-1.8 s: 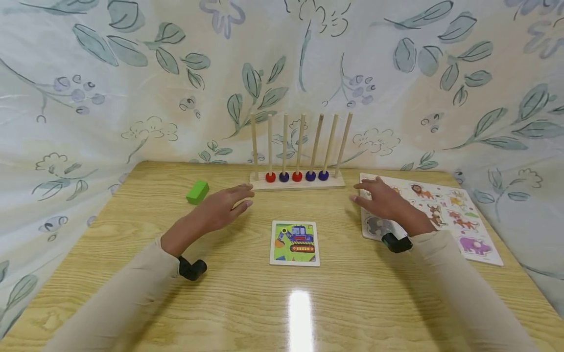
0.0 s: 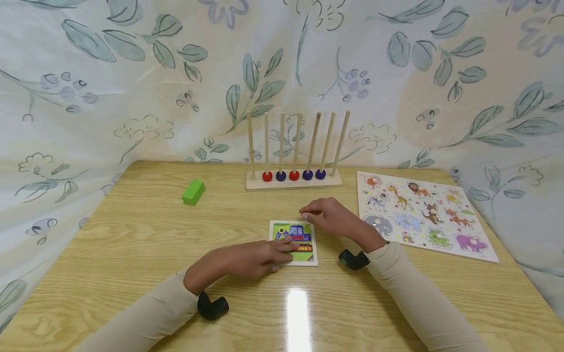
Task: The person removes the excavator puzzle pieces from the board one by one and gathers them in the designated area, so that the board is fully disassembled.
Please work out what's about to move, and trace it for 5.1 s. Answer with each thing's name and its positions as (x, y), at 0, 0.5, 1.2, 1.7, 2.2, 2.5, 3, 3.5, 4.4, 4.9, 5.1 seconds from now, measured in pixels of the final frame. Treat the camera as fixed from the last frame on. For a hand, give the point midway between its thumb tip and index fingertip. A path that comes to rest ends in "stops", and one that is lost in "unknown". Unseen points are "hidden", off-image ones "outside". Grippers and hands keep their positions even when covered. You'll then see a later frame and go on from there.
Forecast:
right hand: (303, 216) (291, 222) (283, 224) stops

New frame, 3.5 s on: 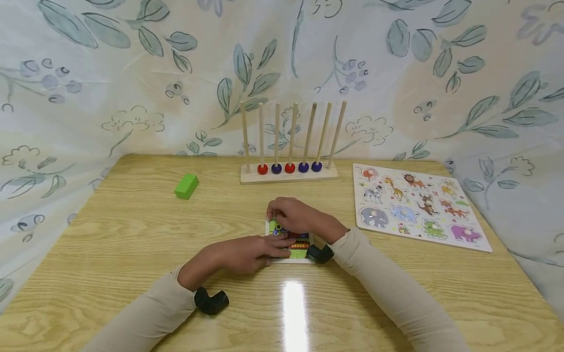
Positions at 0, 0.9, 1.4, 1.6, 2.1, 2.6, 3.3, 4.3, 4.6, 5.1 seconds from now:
green jigsaw piece with excavator arm: (275, 226) (276, 226) (278, 226) (278, 226) (287, 217) (307, 221) (322, 228) (323, 233) stops
right hand: (274, 219) (276, 220) (279, 221) (278, 220) (288, 210) (308, 212) (324, 222) (319, 218) (309, 218) (298, 222)

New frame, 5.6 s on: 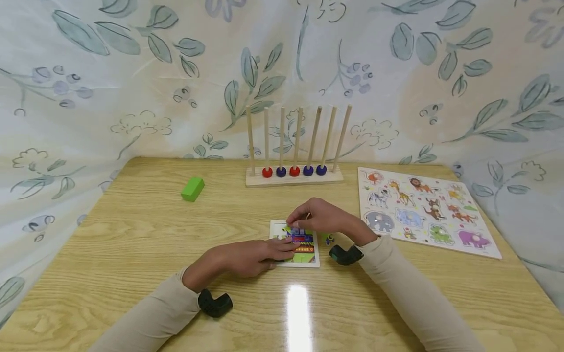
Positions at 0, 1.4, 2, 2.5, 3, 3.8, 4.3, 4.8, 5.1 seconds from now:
jigsaw piece with blue cab window: (295, 231) (293, 229) (293, 229) (294, 228) (294, 229) (295, 227) (300, 226) (308, 226) (314, 227)
right hand: (292, 226) (288, 224) (287, 223) (285, 219) (287, 222) (291, 221) (299, 221) (308, 222) (313, 222)

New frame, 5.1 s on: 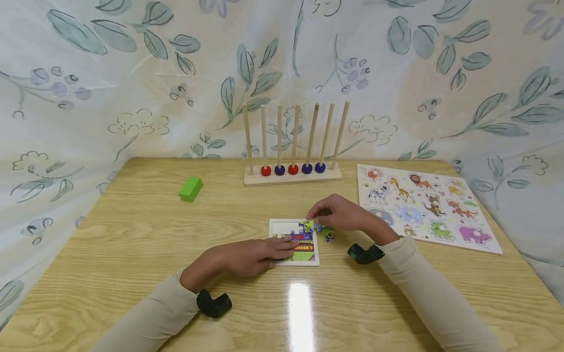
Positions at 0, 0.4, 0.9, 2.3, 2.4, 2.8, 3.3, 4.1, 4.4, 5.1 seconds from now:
jigsaw piece with blue cab window: (314, 226) (324, 227) (340, 232) (344, 234) stops
right hand: (313, 221) (322, 221) (337, 228) (347, 226) (348, 225) (341, 223) (329, 222) (310, 219) (305, 220) (298, 219)

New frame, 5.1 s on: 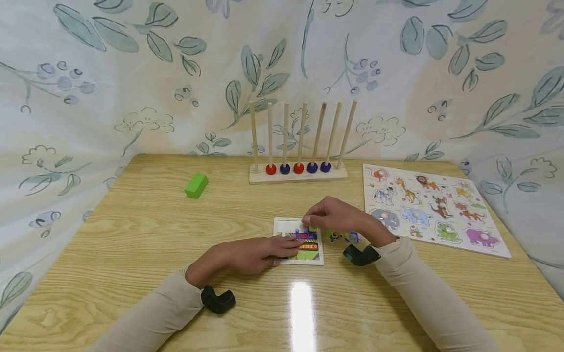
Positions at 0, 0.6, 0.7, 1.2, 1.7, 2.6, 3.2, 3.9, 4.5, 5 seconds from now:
green and blue corner jigsaw piece: (310, 228) (310, 228) (310, 228) (310, 228) (311, 227) (311, 226) (313, 226) (320, 222) (336, 224) (355, 226)
right hand: (305, 223) (304, 223) (304, 224) (302, 225) (306, 221) (309, 221) (310, 222) (318, 217) (336, 220) (355, 219)

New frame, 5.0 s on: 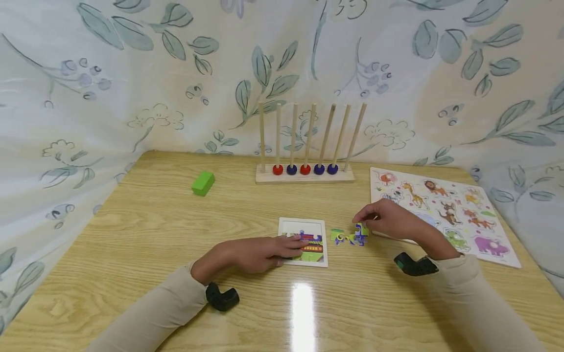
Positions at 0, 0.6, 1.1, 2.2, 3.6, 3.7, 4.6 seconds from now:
green and blue corner jigsaw piece: (361, 231) (371, 235) (373, 240) (377, 247) (377, 247) (377, 247) hidden
left hand: (297, 256) (297, 257) (296, 257) (297, 257) (292, 239) stops
right hand: (361, 223) (372, 227) (373, 233) (376, 233) (336, 232) (332, 232) (304, 236)

